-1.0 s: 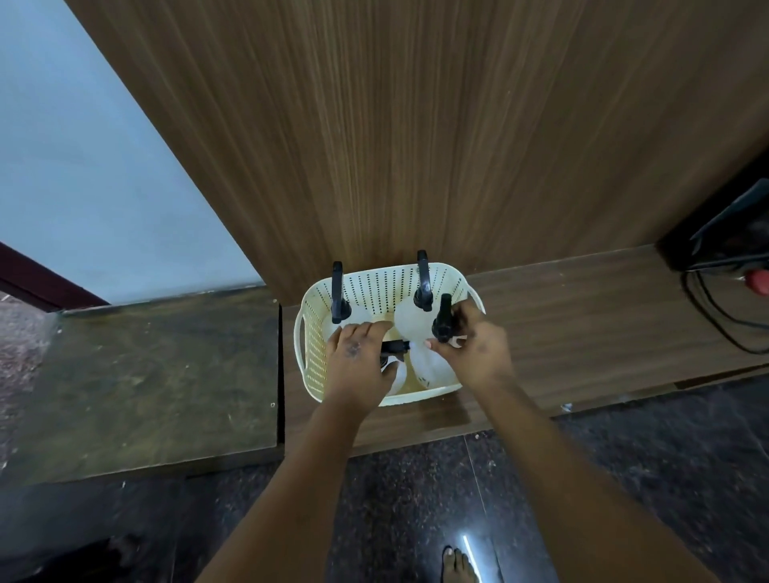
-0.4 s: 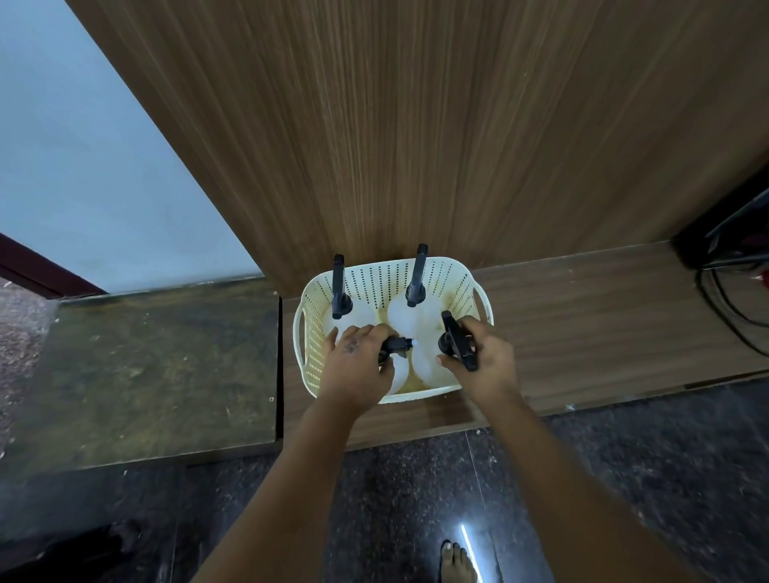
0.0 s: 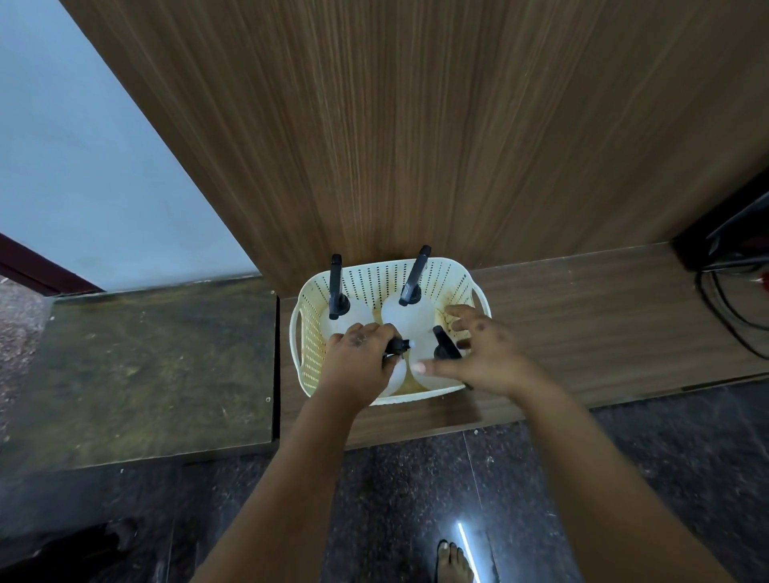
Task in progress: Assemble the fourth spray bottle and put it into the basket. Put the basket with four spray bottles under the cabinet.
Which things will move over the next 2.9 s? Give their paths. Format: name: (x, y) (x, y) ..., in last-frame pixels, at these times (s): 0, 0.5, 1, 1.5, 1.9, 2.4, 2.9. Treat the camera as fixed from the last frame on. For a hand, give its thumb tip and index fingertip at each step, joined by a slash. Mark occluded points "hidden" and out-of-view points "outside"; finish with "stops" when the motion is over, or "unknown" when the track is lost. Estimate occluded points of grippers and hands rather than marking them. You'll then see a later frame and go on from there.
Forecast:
cream perforated plastic basket: (388, 331) (388, 331) (388, 331) (394, 331) (395, 331) (402, 367) (451, 513)
white spray bottle with black trigger: (435, 359) (432, 360) (434, 360) (434, 360) (431, 360) (442, 413) outside
white spray bottle with black trigger: (382, 365) (380, 367) (376, 369) (376, 369) (372, 371) (371, 419) outside
white spray bottle with black trigger: (407, 308) (407, 308) (407, 308) (407, 308) (388, 325) (392, 402) outside
white spray bottle with black trigger: (345, 314) (345, 314) (345, 314) (345, 314) (341, 320) (338, 356) (383, 525)
left hand: (396, 350)/(394, 339) (391, 346)/(387, 341) (407, 343)/(384, 314) (282, 319)/(289, 330) (298, 322)/(308, 326) (290, 363)/(300, 358) (319, 513)/(340, 520)
right hand: (416, 371)/(443, 312) (449, 337)/(431, 330) (446, 298)/(463, 272) (487, 286)/(487, 294) (482, 293)/(466, 303) (507, 330)/(484, 340) (581, 479)/(560, 498)

